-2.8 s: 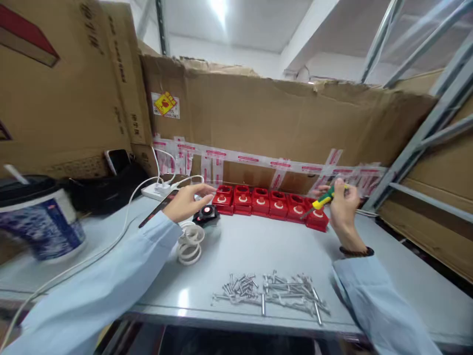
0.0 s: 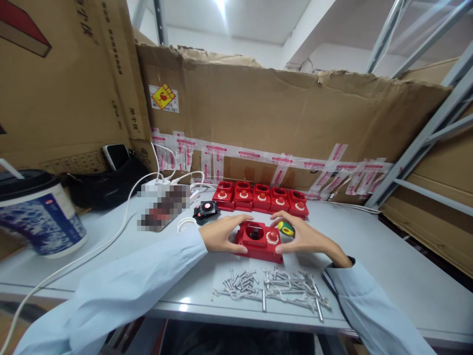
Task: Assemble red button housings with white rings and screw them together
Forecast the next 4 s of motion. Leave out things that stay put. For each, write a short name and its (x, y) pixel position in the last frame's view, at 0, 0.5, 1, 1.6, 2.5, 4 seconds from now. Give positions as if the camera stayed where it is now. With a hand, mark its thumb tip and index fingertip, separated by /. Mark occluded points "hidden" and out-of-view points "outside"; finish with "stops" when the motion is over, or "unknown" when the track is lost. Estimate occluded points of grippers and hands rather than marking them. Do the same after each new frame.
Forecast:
green and yellow screwdriver: (287, 230) (286, 229) hidden hidden hidden (311, 244)
red housing cover with button: (260, 237) (261, 231) (260, 212) (284, 216) (282, 212) (269, 222)
white plastic ring: hidden hidden hidden hidden (218, 240) (255, 221)
left hand: (246, 253)/(255, 220) (245, 242)/(251, 212) (244, 225)/(246, 199) (237, 242)/(246, 212) (213, 251)/(222, 226) (259, 232)/(261, 208)
right hand: (278, 247)/(272, 221) (280, 231)/(281, 229) (279, 225)/(276, 210) (275, 235)/(271, 218) (276, 227)/(273, 214) (267, 241)/(266, 210)

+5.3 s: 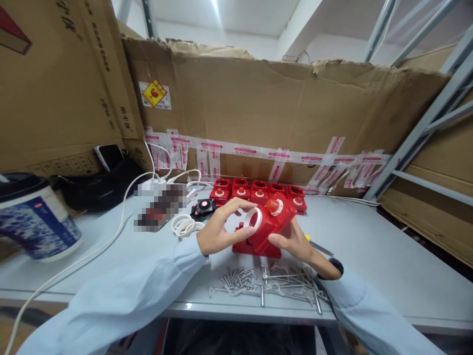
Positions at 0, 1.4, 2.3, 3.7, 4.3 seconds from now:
red housing cover with button: (268, 217) (267, 217) (267, 217) (264, 218) (273, 238)
white plastic ring: (253, 220) (253, 221) (253, 223) (250, 222) (265, 248)
left hand: (253, 231)/(259, 206) (253, 235)/(260, 208) (252, 238)/(260, 210) (249, 237)/(258, 208) (255, 250)/(277, 243)
right hand: (269, 236)/(263, 212) (268, 237)/(261, 214) (268, 236)/(261, 216) (267, 233)/(259, 215) (276, 220)/(256, 229)

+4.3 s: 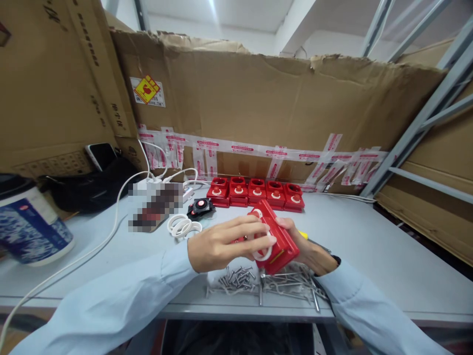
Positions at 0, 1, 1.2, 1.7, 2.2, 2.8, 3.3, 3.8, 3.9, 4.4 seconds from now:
red housing cover with button: (271, 237) (294, 194) (294, 194) (287, 197) (257, 209) (259, 222) (272, 200) stops
red housing base plate: hidden (256, 232) (243, 219) (247, 238) stops
white plastic ring: (262, 248) (283, 182) (284, 181) (277, 186) (247, 201) (257, 211) (273, 189) (278, 184) (277, 185) (274, 187)
black square buzzer module: (201, 205) (201, 205) (201, 205) (201, 205) (201, 205) (201, 205) (201, 203) (203, 203) (201, 205) (209, 211)
left hand: (253, 249)/(275, 242) (250, 213)/(250, 212) (243, 208)/(253, 209) (252, 222)/(257, 211) (243, 229)/(246, 189) (237, 217)/(249, 193) (203, 206)/(205, 198) (201, 208)/(207, 200) (200, 209)/(208, 200) (214, 219)/(215, 209)
right hand: (273, 219)/(253, 228) (287, 200)/(288, 188) (288, 199)/(287, 187) (281, 203)/(281, 187) (271, 224)/(270, 194) (269, 214)/(259, 208) (282, 199)/(276, 200) (282, 200)/(280, 198) (281, 200)/(279, 198) (279, 203)/(277, 200)

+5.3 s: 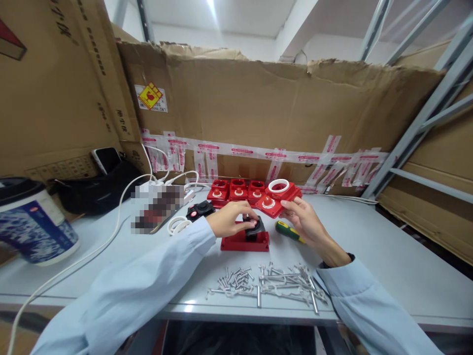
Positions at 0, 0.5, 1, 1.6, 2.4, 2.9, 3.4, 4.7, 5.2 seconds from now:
red housing cover with button: (276, 198) (274, 199) (275, 199) (258, 213) (267, 199) (270, 197) (270, 197) (267, 199) (249, 218)
white plastic ring: (279, 185) (278, 186) (277, 186) (263, 201) (277, 195) (280, 192) (280, 192) (277, 194) (255, 212)
left hand: (256, 225)/(259, 222) (255, 235)/(260, 224) (255, 235)/(261, 224) (261, 233)/(258, 193) (213, 234)/(214, 221) (209, 235)/(214, 221) (249, 231)/(256, 220) (251, 228)/(252, 216) (250, 236)/(255, 205)
right hand: (281, 201)/(279, 199) (281, 201)/(279, 199) (281, 201)/(279, 199) (261, 223)/(258, 216) (271, 213)/(278, 194) (272, 211)/(280, 193) (273, 210)/(280, 192) (270, 214)/(277, 194) (256, 234)/(258, 204)

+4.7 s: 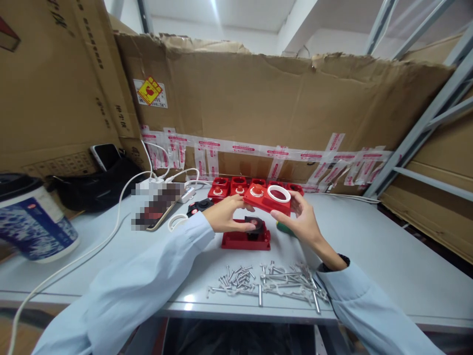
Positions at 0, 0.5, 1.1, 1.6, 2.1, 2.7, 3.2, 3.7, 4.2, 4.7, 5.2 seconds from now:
green and yellow screwdriver: (289, 231) (289, 231) (289, 231) (289, 231) hidden hidden hidden (285, 227) (279, 232) (270, 236) (269, 236)
red housing cover with button: (268, 198) (250, 217) (247, 225) (248, 227) (247, 227) (247, 229) (243, 233) stops
red housing base plate: (246, 240) (246, 240) (246, 240) (246, 240) (246, 240) (243, 249) (239, 252) stops
white plastic ring: (279, 193) (256, 211) (254, 219) (254, 221) (254, 222) (254, 222) (249, 227) stops
left hand: (252, 227)/(253, 215) (252, 236)/(257, 204) (251, 241)/(255, 211) (251, 244)/(256, 214) (251, 247)/(255, 217) (250, 249)/(256, 217) (243, 253)/(244, 227) stops
right hand: (271, 213)/(278, 193) (257, 233)/(259, 203) (256, 239)/(252, 225) (258, 238)/(251, 224) (259, 239)/(252, 226) (259, 241)/(253, 226) (260, 240)/(255, 216) (284, 230)/(283, 224) (274, 212)/(283, 213) (267, 219)/(276, 218) (266, 219)/(275, 218)

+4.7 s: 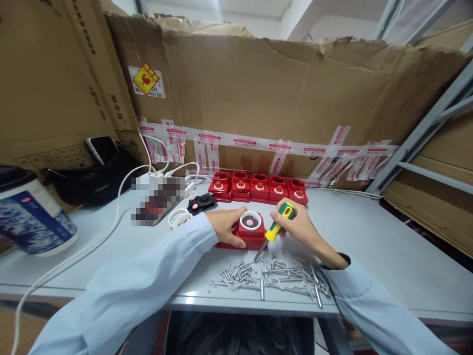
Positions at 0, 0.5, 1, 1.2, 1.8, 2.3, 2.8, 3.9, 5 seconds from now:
green and yellow screwdriver: (274, 231) (273, 230) (272, 230) (273, 229) (298, 204) (291, 201) (287, 201) (267, 193) (267, 194)
right hand: (271, 214)/(280, 212) (269, 213)/(279, 212) (270, 212)/(279, 212) (272, 211)/(281, 211) (306, 187)/(312, 191) (297, 185)/(303, 188) (291, 185)/(298, 188) (265, 184)/(259, 169) (263, 187)/(260, 169)

